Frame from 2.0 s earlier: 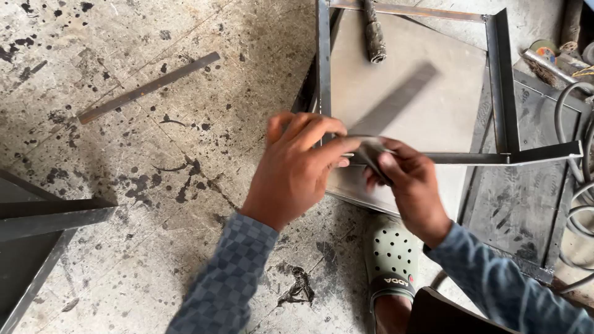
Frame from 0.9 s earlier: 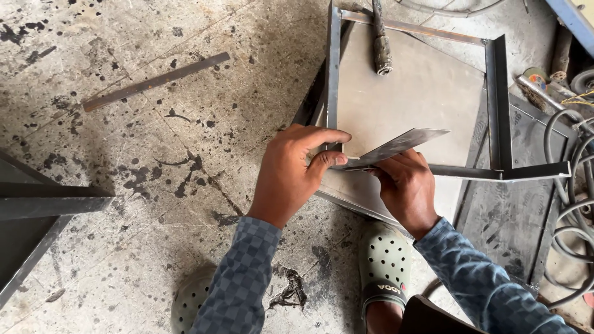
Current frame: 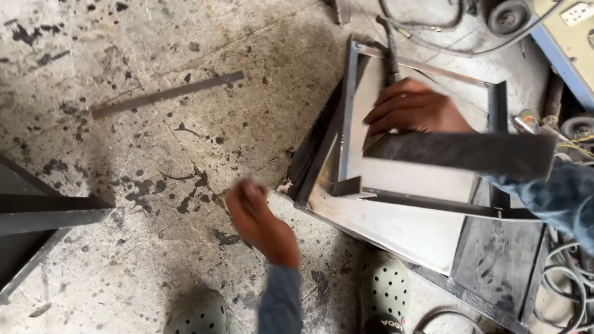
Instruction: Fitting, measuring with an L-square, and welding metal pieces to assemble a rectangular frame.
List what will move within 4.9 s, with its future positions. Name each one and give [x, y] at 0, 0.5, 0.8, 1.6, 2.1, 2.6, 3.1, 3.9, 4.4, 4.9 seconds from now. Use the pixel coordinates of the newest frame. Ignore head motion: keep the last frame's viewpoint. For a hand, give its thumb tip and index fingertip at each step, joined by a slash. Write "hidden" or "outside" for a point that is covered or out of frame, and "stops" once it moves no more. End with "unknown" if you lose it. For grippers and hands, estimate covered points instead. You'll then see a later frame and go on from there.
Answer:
steel L-square: [445, 150] [392, 170] [398, 179] [402, 179] [403, 173] [401, 181] [404, 181] [369, 97] [384, 100] [390, 74]
left hand: [247, 186]/[247, 178] [439, 317]/[430, 298] [443, 320]/[438, 311] [439, 311]/[431, 298] [436, 309]/[431, 300] [435, 305]/[433, 301] [438, 307]/[435, 301] [432, 298]/[434, 300] [430, 297]/[430, 298] [394, 295]/[384, 280]
right hand: [373, 136]/[373, 132] [344, 168]/[330, 158] [342, 172]/[336, 165] [343, 171]/[341, 164] [348, 169]/[342, 162] [348, 173]/[342, 162] [350, 174]/[346, 164] [373, 143]/[363, 143] [400, 140]/[388, 140] [403, 91]/[388, 104]

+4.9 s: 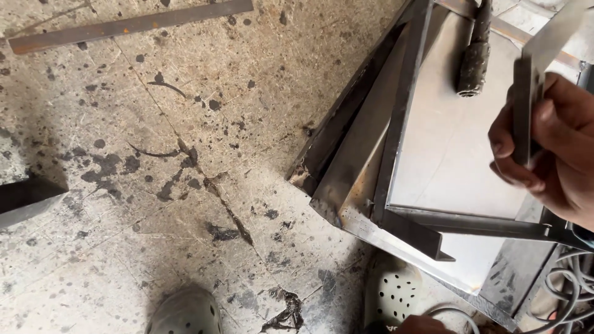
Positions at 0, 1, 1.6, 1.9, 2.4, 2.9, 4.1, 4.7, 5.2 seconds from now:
steel L-square: [536, 63] [516, 85] [480, 196] [476, 203] [477, 208] stops
left hand: outside/[408, 314] [421, 89]/[353, 27] [411, 85]/[366, 30] [409, 84]/[366, 32] [407, 83]/[365, 33] [405, 82]/[366, 34] [405, 83]/[368, 42] [404, 82]/[371, 44] [404, 82]/[372, 46]
right hand: [546, 98]/[511, 113] [498, 137]/[476, 136] [404, 167]/[394, 156] [406, 171]/[397, 157] [402, 175]/[398, 163] [400, 173]/[397, 160] stops

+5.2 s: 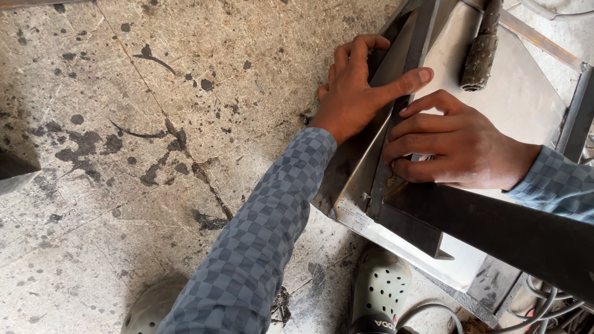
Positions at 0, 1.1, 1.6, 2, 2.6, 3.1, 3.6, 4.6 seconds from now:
steel L-square: [481, 223] [520, 216] [466, 183] [475, 176] [469, 175] [419, 294] [311, 251] [277, 252]
left hand: [419, 86]/[385, 44] [410, 93]/[374, 54] [323, 261]/[318, 246] [330, 272]/[326, 257] [330, 272]/[327, 253] [427, 311]/[441, 296] [323, 278]/[308, 245] [319, 263]/[307, 229]
right hand: [405, 177]/[405, 167] [470, 218]/[470, 217] [450, 202]/[454, 199] [454, 201]/[458, 200] [448, 198]/[450, 197] [434, 242]/[437, 236] [442, 217]/[480, 183] [441, 213]/[484, 183]

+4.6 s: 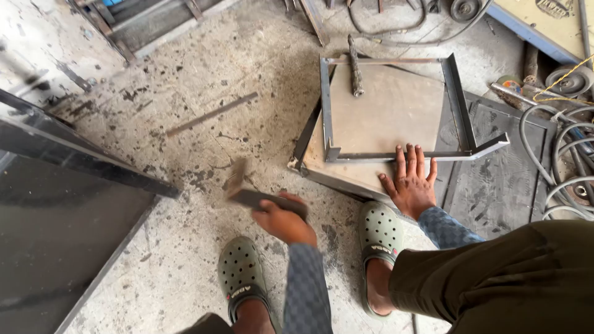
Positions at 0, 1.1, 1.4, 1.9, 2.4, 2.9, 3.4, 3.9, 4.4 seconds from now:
steel L-square: [252, 197] [291, 182] [303, 181] [282, 197] [402, 203] [371, 155] [370, 146] stops
left hand: [270, 194]/[272, 191] [282, 194]/[280, 189] [289, 193]/[293, 189] [297, 207]/[293, 201] [404, 211]/[402, 198] [405, 243]/[410, 245] [399, 249]/[403, 252] stops
right hand: [382, 175]/[402, 147] [381, 175]/[408, 147] [380, 176]/[407, 148] [381, 175]/[410, 148] [387, 179]/[392, 154] [375, 162]/[377, 158] [372, 161]/[371, 157] stops

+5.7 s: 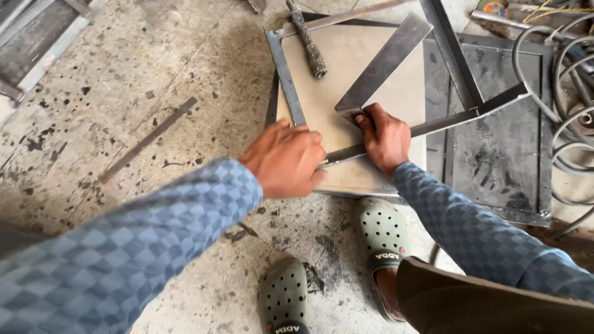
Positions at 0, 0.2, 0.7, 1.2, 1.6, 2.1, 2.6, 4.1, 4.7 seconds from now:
steel L-square: [376, 72] [372, 71] [366, 69] [365, 75] [377, 85] [354, 129] [367, 170] [284, 241] [284, 241]
short angle-iron piece: [320, 163] [320, 161] [316, 168] [265, 194] [270, 198] [275, 198] [248, 236] [335, 152] [333, 153]
left hand: [316, 169]/[305, 166] [313, 164]/[308, 167] [311, 183]/[306, 179] [252, 205]/[258, 202] [260, 213]/[264, 209] [261, 212]/[270, 209] [248, 244]/[245, 239] [321, 153]/[323, 145] [321, 161]/[324, 153]
right hand: [361, 116]/[367, 113] [360, 118]/[367, 115] [358, 117]/[365, 115] [361, 120]/[367, 118] [363, 139]/[365, 132] [348, 191]/[349, 184] [354, 207]/[358, 196] [379, 209]/[373, 203] [399, 212]/[395, 208]

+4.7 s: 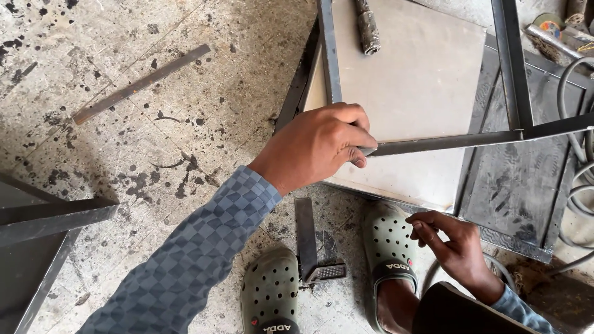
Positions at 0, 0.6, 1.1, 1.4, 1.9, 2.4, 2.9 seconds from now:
left hand: [364, 161]/[369, 151] [363, 158]/[369, 147] [361, 160]/[370, 148] [355, 154]/[365, 147] [356, 153]/[365, 147] [356, 149]/[365, 146] [358, 156]/[366, 144]

